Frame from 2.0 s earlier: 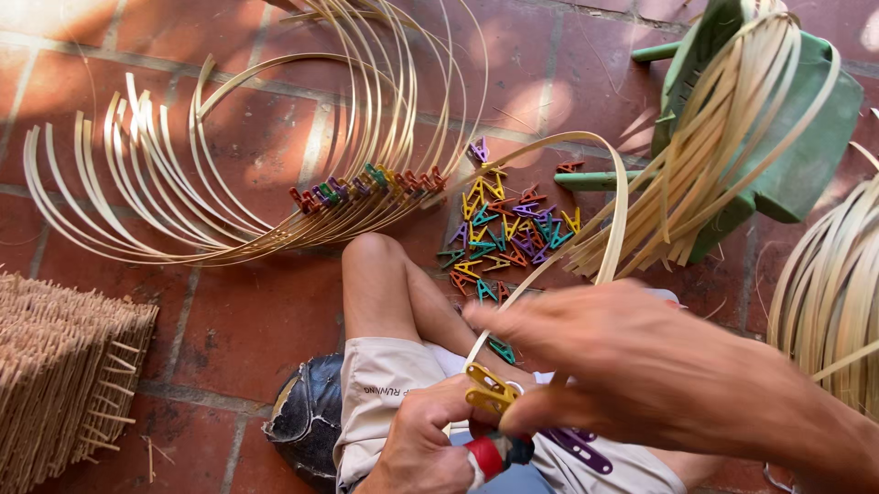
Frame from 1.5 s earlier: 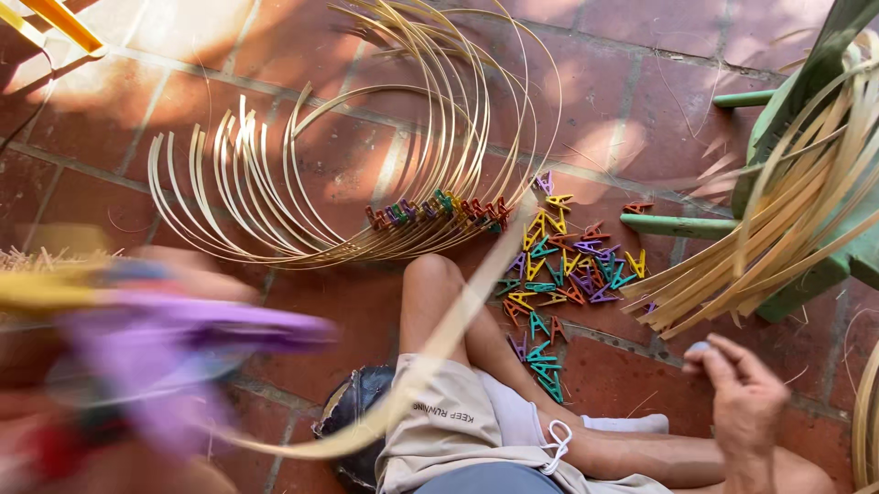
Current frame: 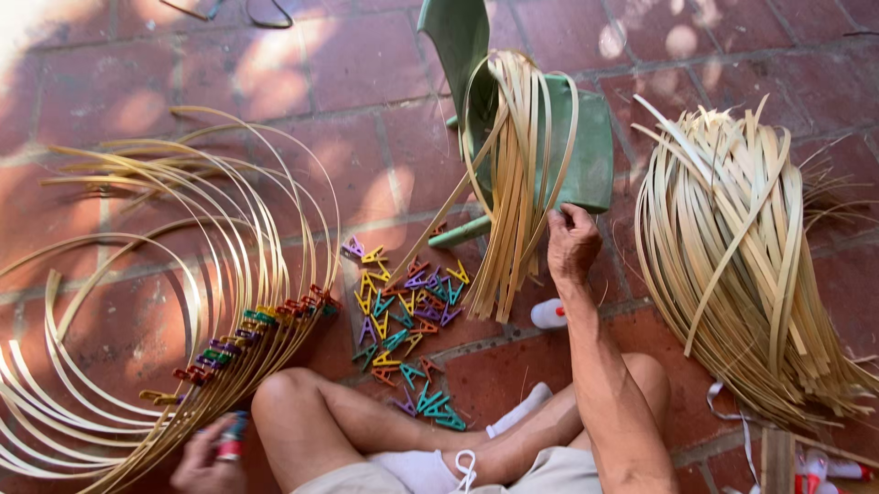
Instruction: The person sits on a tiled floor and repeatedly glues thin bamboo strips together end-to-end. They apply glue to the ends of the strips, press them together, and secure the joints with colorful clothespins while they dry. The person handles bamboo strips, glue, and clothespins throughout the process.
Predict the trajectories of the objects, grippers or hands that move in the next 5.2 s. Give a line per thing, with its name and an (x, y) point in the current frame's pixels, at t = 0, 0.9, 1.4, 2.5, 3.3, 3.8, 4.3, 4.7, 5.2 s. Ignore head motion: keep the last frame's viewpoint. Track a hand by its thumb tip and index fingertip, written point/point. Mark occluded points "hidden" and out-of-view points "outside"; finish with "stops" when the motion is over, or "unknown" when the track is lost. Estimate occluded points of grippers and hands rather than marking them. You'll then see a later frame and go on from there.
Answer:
thin bamboo strip: hidden (571, 84) (596, 137) (527, 148) (388, 411) (347, 315) (391, 304) (376, 326) (349, 375)
thin bamboo strip: hidden hidden hidden hidden (656, 178) (609, 169) (583, 161) (564, 199) hidden
left hand: (227, 419)/(227, 405) (396, 277)/(378, 246) (469, 278)/(468, 254) (488, 258)/(490, 258) (195, 206)/(257, 134) (351, 365)/(350, 320) (366, 363)/(356, 322) (386, 430)/(380, 388) (365, 449)/(360, 405)
right hand: (553, 212)/(560, 208) (519, 268)/(518, 252) (524, 291)/(523, 293) (541, 253)/(541, 255) (476, 314)/(472, 310) (532, 237)/(545, 247) (558, 227)/(561, 233) (510, 269)/(510, 257) (359, 322)/(357, 332)

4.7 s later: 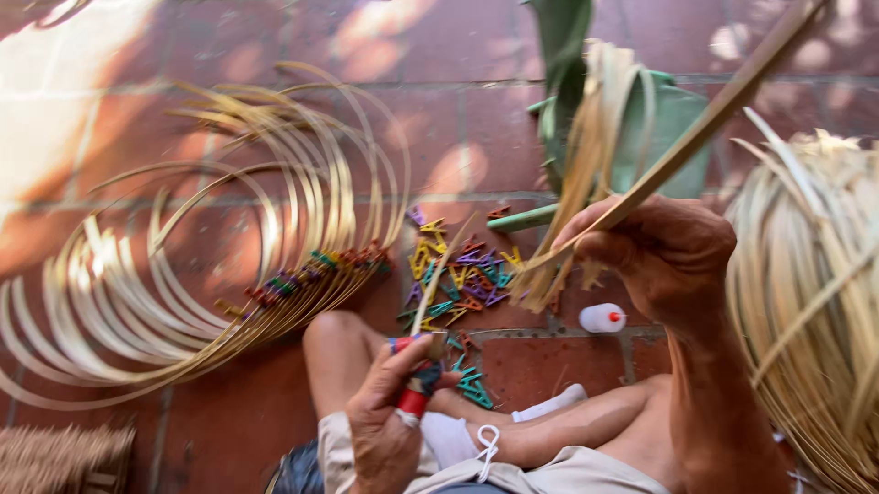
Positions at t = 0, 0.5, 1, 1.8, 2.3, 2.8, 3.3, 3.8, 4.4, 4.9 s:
white glue bottle with red cap: (602, 318) (602, 318) (602, 318) (602, 318) (602, 318) (602, 314) (615, 376) (618, 401) (643, 415) (608, 322)
thin bamboo strip: (434, 281) (401, 322) (409, 318) (412, 321) (435, 348) (431, 348) (431, 350) (417, 354) stops
thin bamboo strip: (687, 144) hidden (191, 256) (380, 237) (401, 247) (429, 234) (437, 233) (447, 241) (452, 242) (433, 233)
left hand: (426, 380)/(428, 340) (404, 393)/(406, 352) (415, 392)/(419, 355) (466, 418)/(456, 380) (462, 431)/(453, 385) (483, 468)/(478, 417) (491, 458)/(487, 399) (510, 452)/(509, 383) (511, 453)/(511, 381) (489, 451)/(484, 386)
right hand: (585, 244)/(587, 233) (421, 271)/(416, 282) (435, 272)/(430, 282) (470, 378)/(460, 333) (559, 324)/(563, 305) (580, 297)/(630, 286) (598, 402)/(618, 342) (610, 445)/(598, 373) (643, 450)/(605, 399) (593, 341)/(616, 295)

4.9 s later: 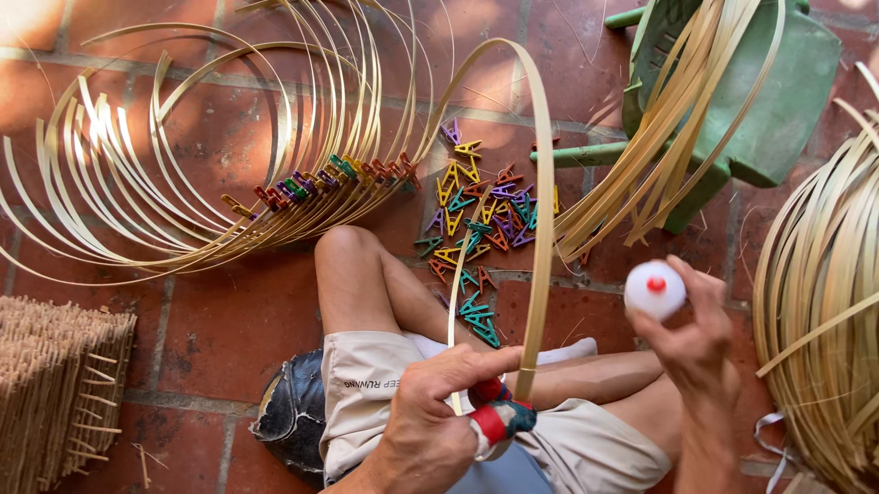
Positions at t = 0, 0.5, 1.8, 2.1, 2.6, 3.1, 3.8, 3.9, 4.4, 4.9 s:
white glue bottle with red cap: (655, 291) (607, 275) stops
thin bamboo strip: (453, 302) (478, 443) (467, 309) (463, 308) (472, 315) (466, 313) (460, 265) (461, 268) (338, 391) outside
thin bamboo strip: (545, 165) (488, 171) (524, 178) (523, 175) (510, 175) (507, 164) (533, 148) (535, 151) hidden hidden
teal clothespin: hidden hidden (543, 392) (542, 397) (522, 396) (524, 387) (564, 417) (563, 419) outside (128, 161)
teal-green clothespin: hidden hidden hidden hidden (512, 297) (512, 297) (436, 384) (435, 387) outside (110, 161)
left hand: (516, 416)/(522, 348) (487, 424)/(487, 360) (496, 429)/(511, 377) (496, 430)/(505, 375) (473, 428)/(485, 396) (476, 419)/(481, 394) (487, 428)/(495, 406) (484, 431)/(491, 410) outside (112, 162)/(115, 188)
right hand: (632, 309)/(675, 264) (547, 298)/(563, 285) (578, 410)/(583, 390) (573, 413)/(582, 400) (555, 304)/(556, 293) (498, 315)/(485, 299) (417, 424)/(441, 371) (409, 429)/(432, 374) (647, 230)/(646, 210) (575, 308)/(573, 298)

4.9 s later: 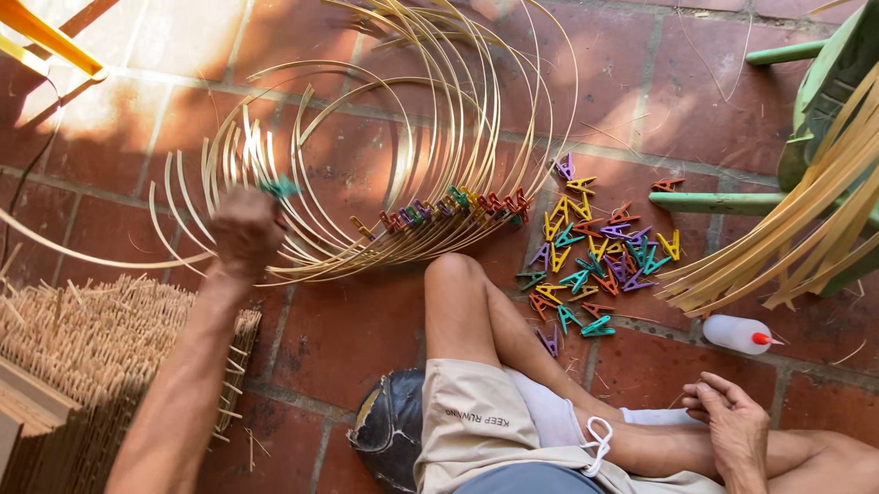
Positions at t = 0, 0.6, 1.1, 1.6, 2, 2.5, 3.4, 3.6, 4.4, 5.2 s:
teal-green clothespin: (269, 188) (360, 226) (377, 237) stops
thin bamboo strip: hidden hidden outside outside outside outside outside outside (388, 300) (618, 352)
left hand: (270, 189)/(269, 211) (357, 227)/(365, 218) (349, 237)/(348, 224) (450, 310)/(451, 289) (481, 322)/(483, 302) (480, 325)/(483, 305) (486, 324)/(486, 302) (495, 320)/(499, 301) unknown
right hand: (699, 374)/(695, 362) (673, 381)/(677, 366) (860, 302)/(867, 296) (866, 249)/(868, 253) (865, 240)/(860, 251) outside (858, 228)/(861, 219) outside (616, 450)/(613, 443) (866, 230)/(766, 205)

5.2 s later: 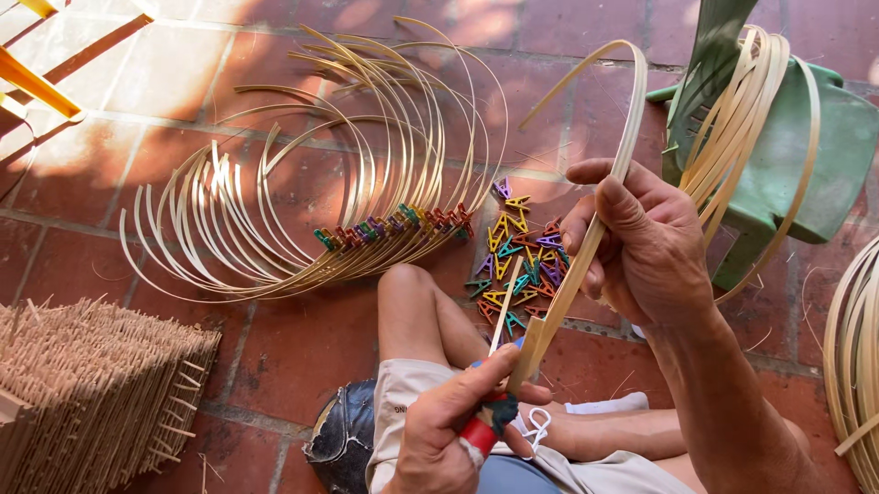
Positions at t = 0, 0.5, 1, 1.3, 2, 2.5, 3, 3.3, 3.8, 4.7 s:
white glue bottle with red cap: (663, 332) (663, 332) (663, 332) (663, 332) (663, 332) (663, 332) (663, 332) (663, 332) (669, 328) (739, 459)
thin bamboo strip: (505, 305) (510, 313) (508, 311) (503, 315) (516, 326) (522, 328) (523, 319) (537, 322) (523, 314) (510, 320)
thin bamboo strip: (626, 144) (645, 154) (650, 169) (649, 176) (609, 214) (580, 218) (586, 205) (527, 204) (573, 205) (624, 213)
left hand: (490, 411)/(507, 351) (510, 419)/(531, 362) (501, 399)/(522, 352) (515, 403)/(537, 355) (566, 473)/(568, 420) (567, 469)/(576, 404) (559, 457)/(574, 391) (515, 440)/(518, 373) (539, 451)/(555, 386) (556, 470)/(593, 395)
right hand: (623, 180)/(577, 175) (642, 188)/(595, 179) (614, 242)/(590, 202) (581, 321)/(578, 285) (601, 429)/(590, 395) (589, 429)/(578, 387) (596, 414)/(594, 388) (659, 343)/(679, 341) (647, 322)/(693, 311) outside/(743, 422)

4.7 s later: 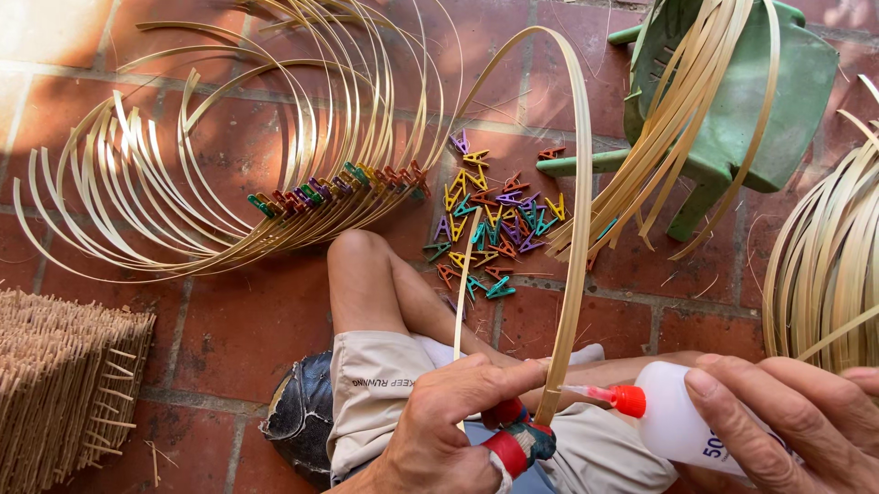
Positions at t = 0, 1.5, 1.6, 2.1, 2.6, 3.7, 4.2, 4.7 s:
white glue bottle with red cap: (694, 419) (613, 283) stops
thin bamboo strip: (463, 288) (481, 264) (487, 267) (477, 261) (465, 273) (475, 273) (446, 267) (442, 256)
thin bamboo strip: (584, 165) (526, 164) (514, 169) (513, 159) (567, 168) (508, 172) (546, 158) (536, 145)
teal clothespin: (499, 288) (499, 288) (499, 288) (499, 288) (552, 391) (518, 387) (538, 386) (545, 411)
reddish-brown clothespin: hidden hidden hidden hidden (497, 265) hidden hidden (445, 368)
left hand: (514, 440)/(551, 362) (491, 403)/(497, 350) (482, 408)/(488, 355) (481, 399)/(489, 350) (503, 430)/(520, 370) (461, 414)/(470, 387) (486, 410)/(496, 383) (463, 409)/(474, 382)
right hand: (680, 449)/(696, 378) (595, 279)/(635, 269) (583, 292)/(616, 284) (503, 294)/(505, 285) (587, 422)/(554, 375) (497, 258)/(506, 275) (548, 286)/(523, 235) (451, 382)/(391, 273)

